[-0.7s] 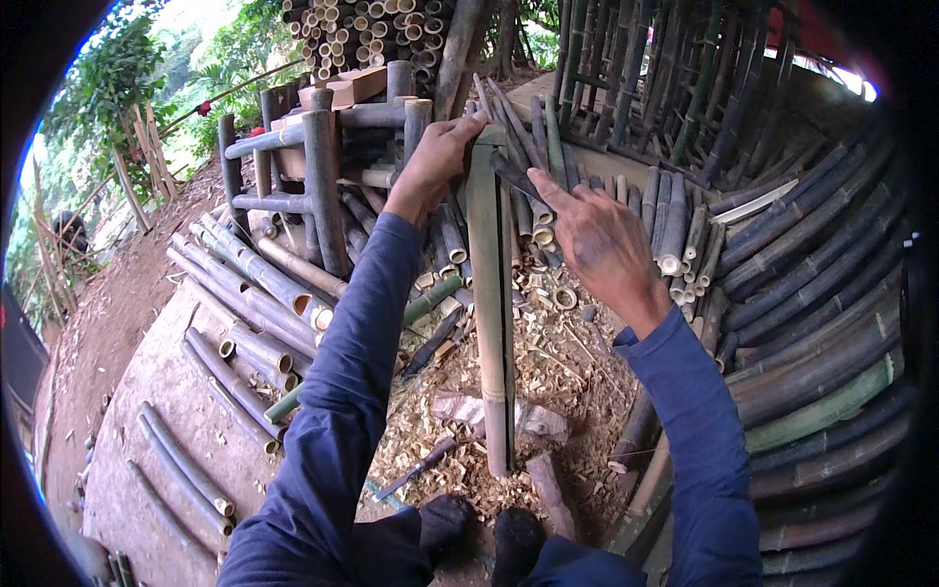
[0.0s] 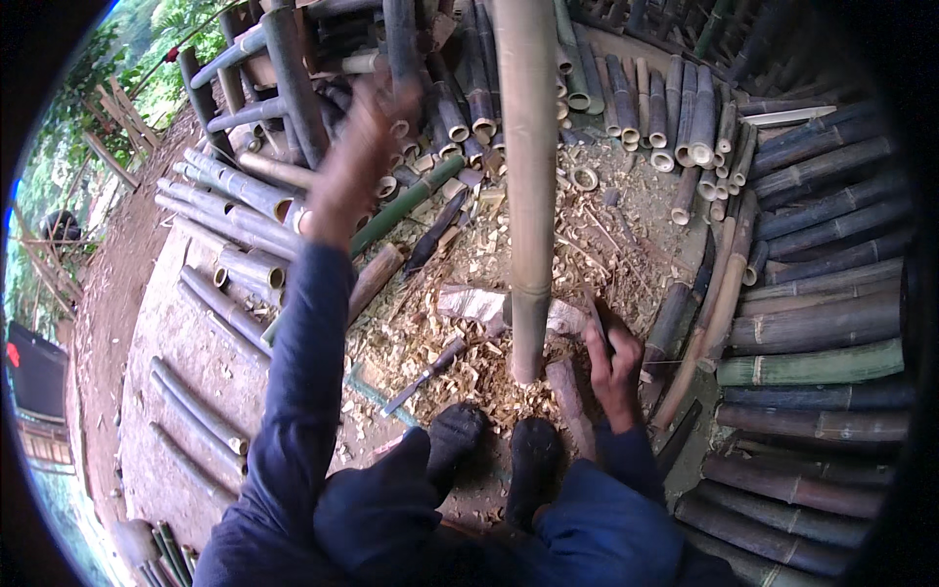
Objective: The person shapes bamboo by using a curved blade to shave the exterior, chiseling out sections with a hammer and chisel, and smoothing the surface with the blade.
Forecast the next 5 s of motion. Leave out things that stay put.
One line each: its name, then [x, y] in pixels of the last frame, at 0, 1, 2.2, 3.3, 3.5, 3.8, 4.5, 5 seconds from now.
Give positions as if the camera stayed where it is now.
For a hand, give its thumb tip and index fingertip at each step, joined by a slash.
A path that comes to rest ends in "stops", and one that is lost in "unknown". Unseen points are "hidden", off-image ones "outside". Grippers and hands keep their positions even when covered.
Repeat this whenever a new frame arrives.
pale tan bamboo tube: [530, 183] [363, 235] [386, 252] [401, 231] [386, 280] [379, 322] [401, 332] [403, 331]
green bamboo pole with shaved node: [389, 217] [389, 217] [346, 240] [684, 288] [688, 234] [664, 219] [642, 224] [608, 262]
curved blade knife: [599, 329] [603, 373] [623, 336] [617, 343] stops
left hand: [384, 109]/[424, 95] [319, 307]/[301, 276] [304, 323]/[293, 313] [376, 277]/[382, 250] [349, 337]/[361, 304] [348, 364]/[364, 329] [372, 368]/[388, 328] [376, 360]/[392, 317]
right hand: [602, 328]/[598, 300] [602, 382]/[596, 366] [612, 350]/[631, 322] [741, 282]/[733, 267] [751, 233]/[741, 219] [728, 211]/[716, 197] [701, 209]/[697, 189] [704, 298]/[681, 273]

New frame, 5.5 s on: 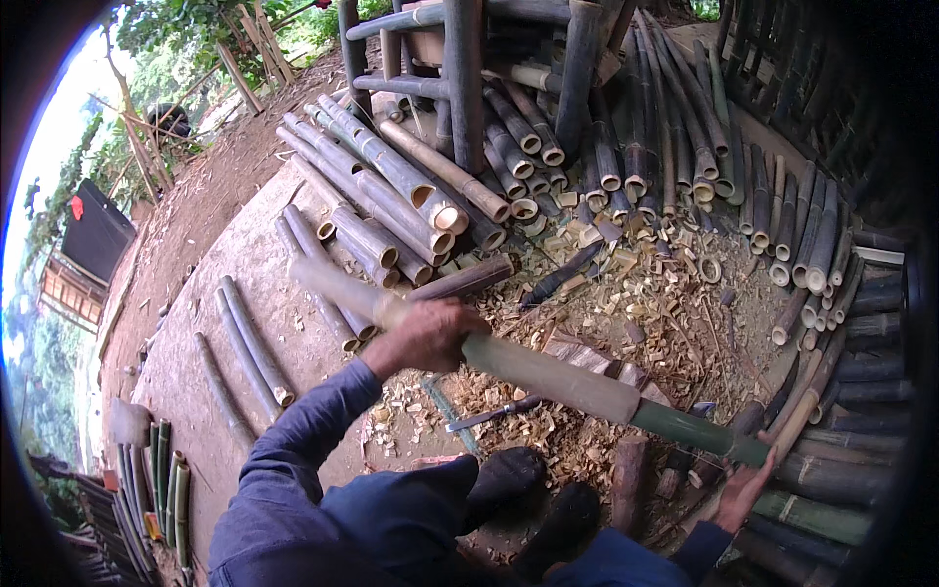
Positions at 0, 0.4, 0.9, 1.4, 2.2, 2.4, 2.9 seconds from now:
pale tan bamboo tube: [469, 345] [459, 254] [386, 158] [302, 141] hidden hidden hidden
green bamboo pole with shaved node: [668, 421] [608, 413] [504, 280] [359, 151] [369, 165] stops
left hand: [455, 353]/[486, 331] [447, 257]/[474, 240] [396, 342]/[370, 333] [422, 365]/[388, 352] [399, 355]/[374, 348] [381, 342]/[358, 334] [562, 358]/[568, 336]
right hand: [774, 450]/[762, 436] [691, 498]/[683, 472] [552, 378]/[558, 366] [392, 175]/[399, 141] outside [635, 573]/[639, 570] [757, 453]/[762, 467]

